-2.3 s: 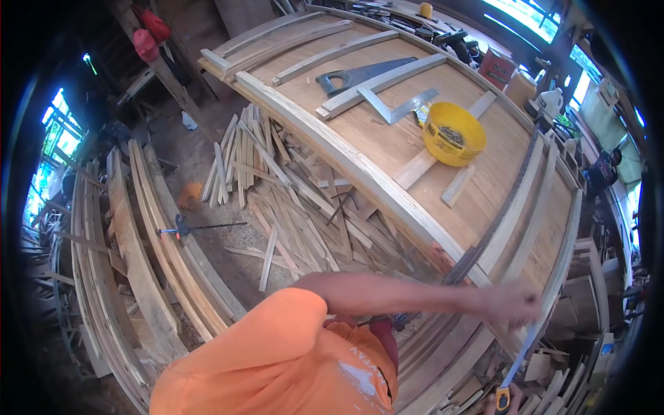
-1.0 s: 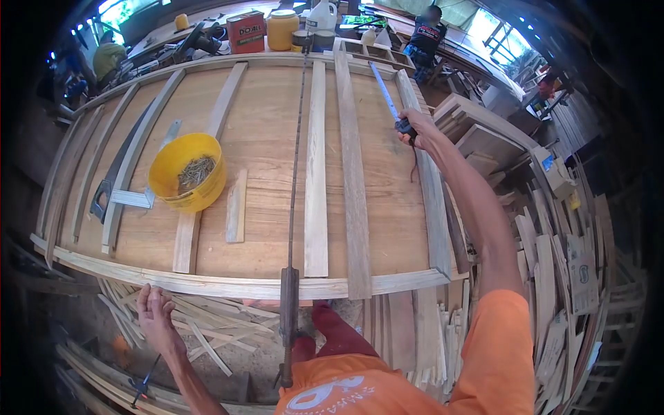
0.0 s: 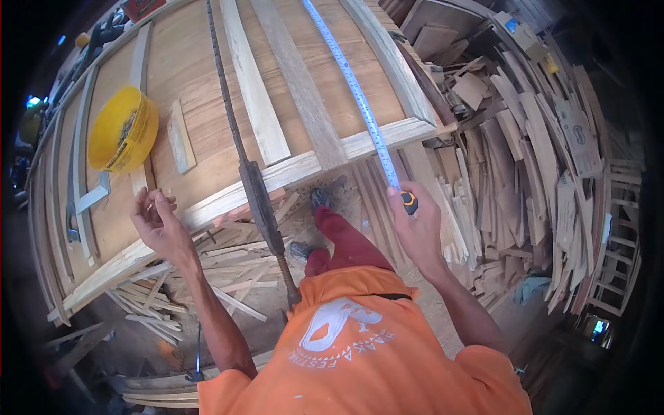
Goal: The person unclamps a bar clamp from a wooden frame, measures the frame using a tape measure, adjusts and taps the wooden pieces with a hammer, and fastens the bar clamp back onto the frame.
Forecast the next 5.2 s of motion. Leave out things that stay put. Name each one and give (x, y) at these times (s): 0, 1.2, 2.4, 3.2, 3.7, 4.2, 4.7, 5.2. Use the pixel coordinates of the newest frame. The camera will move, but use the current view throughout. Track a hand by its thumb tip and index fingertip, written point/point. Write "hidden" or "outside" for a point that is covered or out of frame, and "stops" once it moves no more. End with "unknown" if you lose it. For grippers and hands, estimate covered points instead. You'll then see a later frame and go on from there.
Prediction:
yellow and black tape measure: (408, 200) (411, 196) (404, 199) (406, 205) (411, 115) (404, 81) (319, 22) (301, 31)
left hand: (158, 192)/(146, 186) (209, 293)/(199, 295) (277, 299)/(282, 299) (273, 303)/(277, 304) (284, 322)/(284, 323) (291, 330)/(292, 327) (327, 336)/(328, 335) (302, 355)/(307, 350)
right hand: (393, 189)/(398, 190) (395, 182)/(400, 191) (398, 174)/(398, 193) (406, 169)/(400, 169) (407, 77)/(405, 77) (406, 52)/(398, 45) (308, 10)/(311, 18) outside

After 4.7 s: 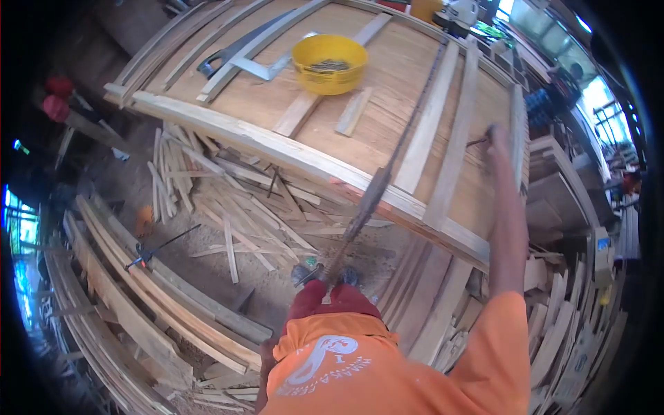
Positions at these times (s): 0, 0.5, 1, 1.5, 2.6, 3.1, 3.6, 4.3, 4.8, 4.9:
yellow and black tape measure: (490, 135) (476, 130) (476, 130) hidden hidden hidden hidden hidden hidden hidden
claw hammer with dark handle: hidden hidden hidden hidden (209, 93) (164, 93) (143, 98) (137, 89) (137, 96) (135, 103)
long reddish-brown wooden strip: (169, 48) (169, 48) (169, 48) (169, 48) (162, 58) (180, 59) (152, 63) (149, 55) (138, 54) (138, 54)
left hand: (280, 335)/(281, 335) (248, 327)/(255, 328) (266, 324)/(273, 323) (194, 273)/(204, 275) (110, 94)/(110, 89) (151, 66)/(148, 62) (131, 64)/(132, 61) (139, 63)/(139, 59) (159, 62)/(165, 52) (161, 64)/(167, 55)
right hand: (491, 120)/(487, 128) (532, 143)/(529, 143) (514, 197)/(518, 194) (570, 133)/(593, 119) (206, 92)/(212, 93) (155, 104)/(160, 108) (140, 94)/(152, 95) (132, 82)/(151, 84) (133, 94)/(142, 93) (131, 101)/(137, 103)

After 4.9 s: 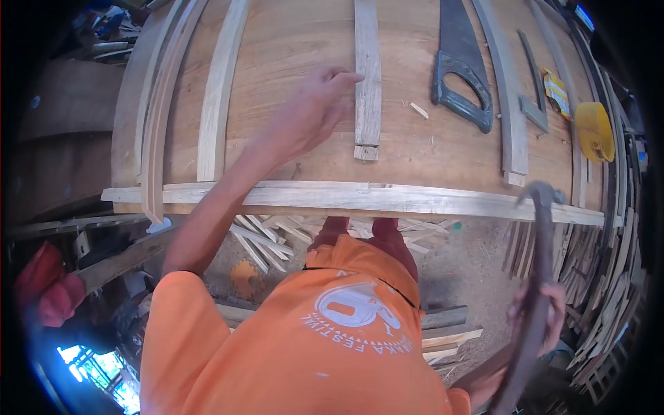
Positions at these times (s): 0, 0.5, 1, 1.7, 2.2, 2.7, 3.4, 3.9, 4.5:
claw hammer with dark handle: (537, 285) (576, 300) (541, 260) (343, 79) (286, 100) (253, 137) (234, 153) (319, 64) (605, 192)
left hand: (341, 102)/(361, 75) (335, 126)/(346, 89) (353, 103)/(386, 94) (363, 111)/(387, 88) (344, 92)/(360, 88) (344, 119)/(357, 90) (321, 145)/(355, 94) (356, 119)/(383, 95) (458, 219)/(494, 169)
right hand: (552, 295)/(536, 281) (589, 333)/(589, 300) (607, 252)/(578, 233) (306, 92)/(338, 56) (271, 121)/(284, 91) (250, 152)/(244, 117) (227, 166)/(219, 138) (294, 97)/(310, 70) unknown

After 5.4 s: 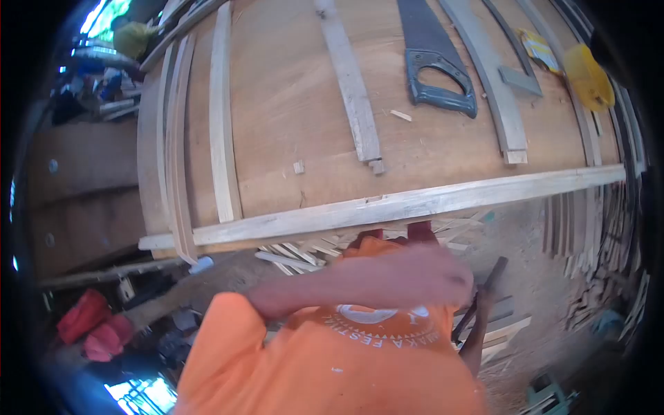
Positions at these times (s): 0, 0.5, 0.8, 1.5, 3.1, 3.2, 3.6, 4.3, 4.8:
claw hammer with dark handle: (479, 299) (471, 283) (481, 287) (469, 319) (386, 83) (291, 79) (267, 64) (282, 68) (285, 73)
left hand: (441, 307)/(453, 297) outside outside (203, 215)/(204, 218) (336, 212)/(338, 155) (275, 139)/(274, 110) (273, 77)/(264, 77) (290, 81)/(270, 77) (300, 309)/(302, 274)
right hand: (479, 283)/(480, 288) (464, 276)/(466, 281) (471, 281)/(473, 285) (456, 321)/(460, 326) (273, 74)/(295, 82) (226, 64)/(255, 62) (386, 223)/(371, 198) (469, 322)/(453, 279) (439, 290)/(368, 256)

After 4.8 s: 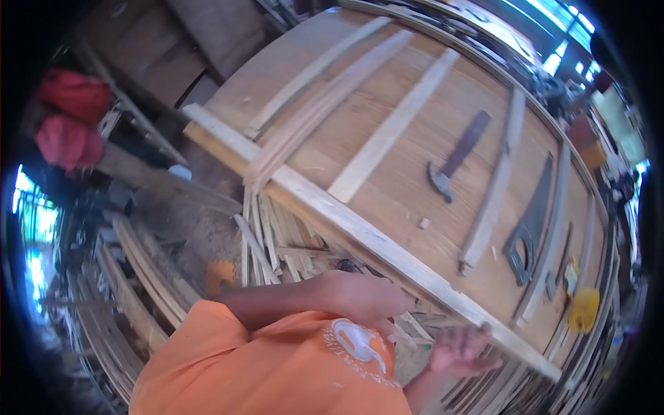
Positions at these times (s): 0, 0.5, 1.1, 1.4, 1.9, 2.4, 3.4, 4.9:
long reddish-brown wooden strip: (320, 106) (316, 103) (330, 96) (336, 103) (281, 51) (279, 60) (276, 47) (275, 47)
left hand: (389, 332)/(399, 306) (315, 136)/(298, 105) (314, 127)/(305, 110) (329, 125)/(322, 108) (279, 67)/(267, 62) (280, 68)/(270, 64) (280, 53)/(262, 48) outside
right hand: (499, 362)/(490, 327) (515, 348)/(507, 314) (510, 361)/(503, 321) (511, 362)/(502, 324) (511, 373)/(510, 337) (518, 350)/(507, 304) outside/(559, 401) unknown

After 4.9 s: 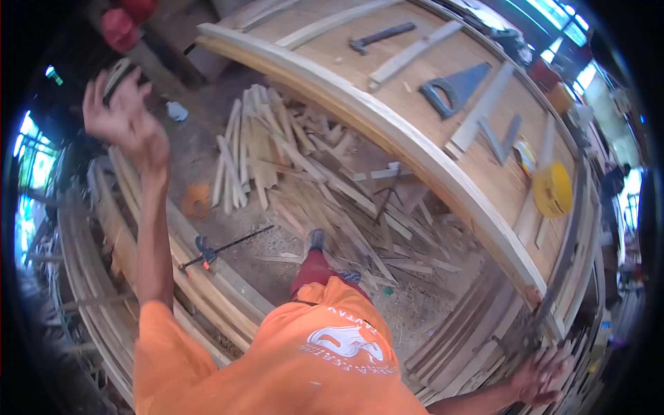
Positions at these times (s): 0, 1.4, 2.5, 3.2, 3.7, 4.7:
long metal bar clamp: (562, 272) (526, 250) (520, 253) (528, 249) (531, 252) (532, 254)
small reddish wooden block: (533, 299) (553, 317) hidden (554, 319) (556, 318) (544, 320)
left hand: (146, 87)/(111, 82) (538, 303)/(557, 293) (559, 308)/(561, 296) (539, 305)/(551, 304) (540, 305)/(551, 303) (528, 310)/(533, 305)
right hand: (557, 396)/(562, 362) (516, 356)/(505, 338) (531, 348)/(517, 335) (533, 365)/(535, 356) (531, 354)/(534, 345) (529, 366)/(530, 358)

